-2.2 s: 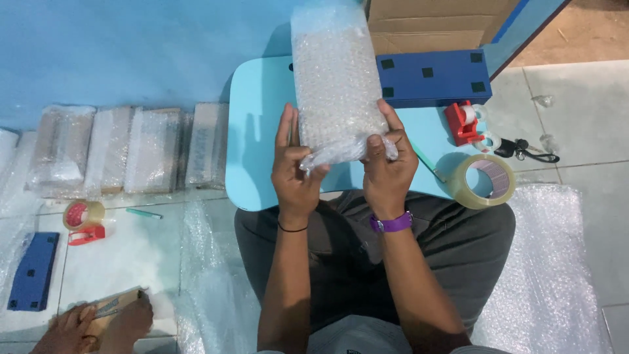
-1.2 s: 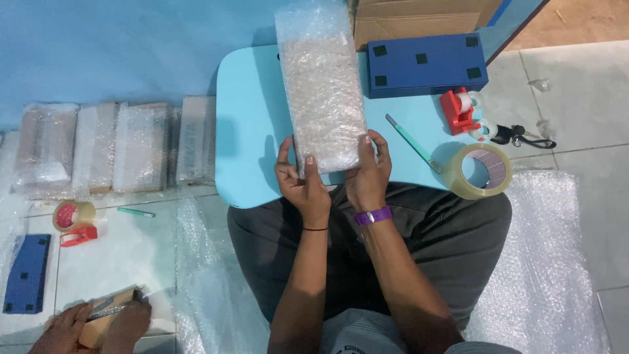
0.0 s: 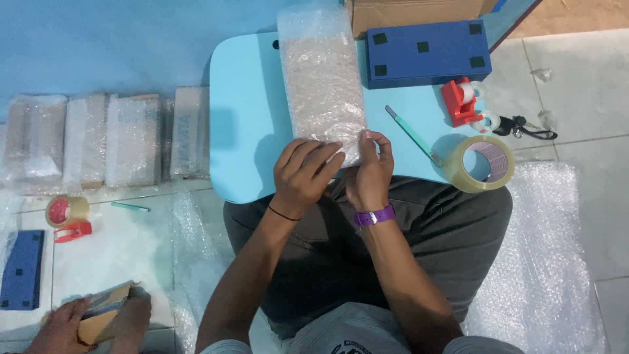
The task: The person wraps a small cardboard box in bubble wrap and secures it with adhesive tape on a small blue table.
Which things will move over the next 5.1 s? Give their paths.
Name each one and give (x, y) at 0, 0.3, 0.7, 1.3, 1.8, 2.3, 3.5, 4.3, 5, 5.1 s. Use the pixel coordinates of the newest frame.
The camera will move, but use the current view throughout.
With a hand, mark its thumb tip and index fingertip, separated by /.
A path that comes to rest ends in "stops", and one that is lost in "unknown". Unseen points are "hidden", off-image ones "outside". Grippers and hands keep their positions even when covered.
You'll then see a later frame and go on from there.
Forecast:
bubble-wrapped cardboard box: (323, 95) (328, 98) (330, 111) (309, 114) (330, 163) (332, 182) (332, 189) (339, 216) (350, 260) (350, 267)
left hand: (327, 144)/(347, 149) (341, 170)/(337, 148) (312, 144)/(289, 110) (309, 168)/(299, 150) (310, 158)/(309, 145) (295, 132)/(304, 132) (312, 129)/(310, 143) (301, 148)/(309, 147) (311, 201)/(320, 194) (312, 207)/(320, 201)
right hand: (370, 135)/(369, 134) (375, 133)/(375, 135) (380, 139)/(382, 142) (383, 144)/(360, 132) (380, 137)/(360, 117) (358, 126)/(344, 127) (342, 132)/(339, 126) (358, 142)/(348, 136) (370, 192)/(360, 191) (371, 198)/(362, 197)

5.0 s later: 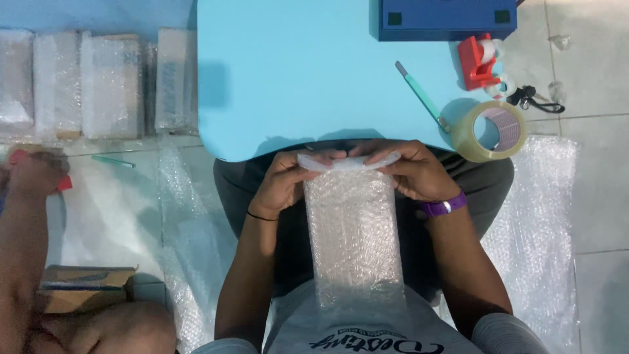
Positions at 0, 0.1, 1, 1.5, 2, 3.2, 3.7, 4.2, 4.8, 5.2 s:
bubble-wrapped cardboard box: (354, 236) (353, 243) (357, 244) (355, 246) (356, 245) (362, 242) (343, 176) (327, 101) (323, 93) (321, 107)
left hand: (316, 171)/(326, 165) (316, 178)/(326, 171) (296, 158)/(302, 197) (338, 178)/(326, 195) (344, 216)/(312, 199) (336, 220)/(340, 192) (287, 124)/(293, 113) (246, 110)/(245, 103) (286, 106)/(276, 73) (282, 120)/(253, 72)
right hand: (379, 165)/(369, 164) (380, 172)/(370, 171) (382, 178)/(369, 180) (377, 181)/(364, 171) (375, 181)/(371, 161) (390, 175)/(391, 150) (452, 144)/(408, 129) (403, 79)/(398, 59) (358, 88)/(385, 54) (397, 93)/(416, 67)

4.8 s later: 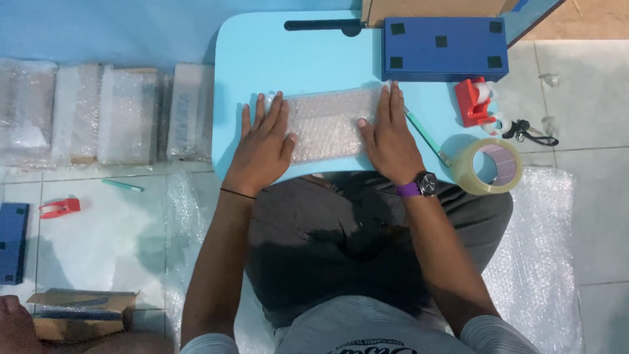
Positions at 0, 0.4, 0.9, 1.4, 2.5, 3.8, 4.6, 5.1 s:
bubble-wrapped cardboard box: (329, 125) (328, 138) (332, 150) (341, 146) (351, 170) (334, 137) (338, 135) (344, 144)
left hand: (294, 137)/(286, 106) (291, 150)/(265, 106) (289, 176)/(279, 143) (320, 134)/(303, 92) (299, 124)/(302, 126) (295, 143)/(288, 107) (305, 146)/(291, 106) (283, 199)/(283, 165)
right hand: (362, 121)/(386, 91) (398, 126)/(415, 103) (368, 104)/(377, 80) (337, 93)/(332, 66) (401, 135)/(410, 106) (362, 142)/(382, 100) (373, 134)/(382, 100) (418, 176)/(411, 144)

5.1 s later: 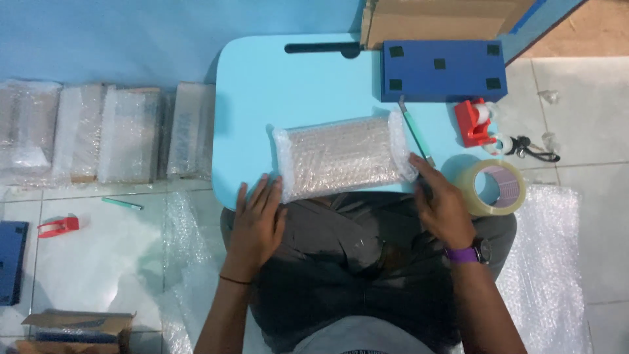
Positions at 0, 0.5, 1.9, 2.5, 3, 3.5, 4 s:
bubble-wrapped cardboard box: (343, 156) (334, 152) (323, 127) stops
left hand: (283, 212)/(282, 177) (265, 169)/(252, 150) (263, 149)/(255, 133) (266, 148)/(258, 136) (276, 152)/(256, 132) (265, 151)/(258, 139) (267, 154)/(258, 140)
right hand: (418, 188)/(411, 156) (416, 143)/(420, 121) (393, 143)/(395, 132) (390, 140)/(394, 132) (391, 140)/(393, 133) (388, 143)/(392, 134) (386, 147)/(391, 137)

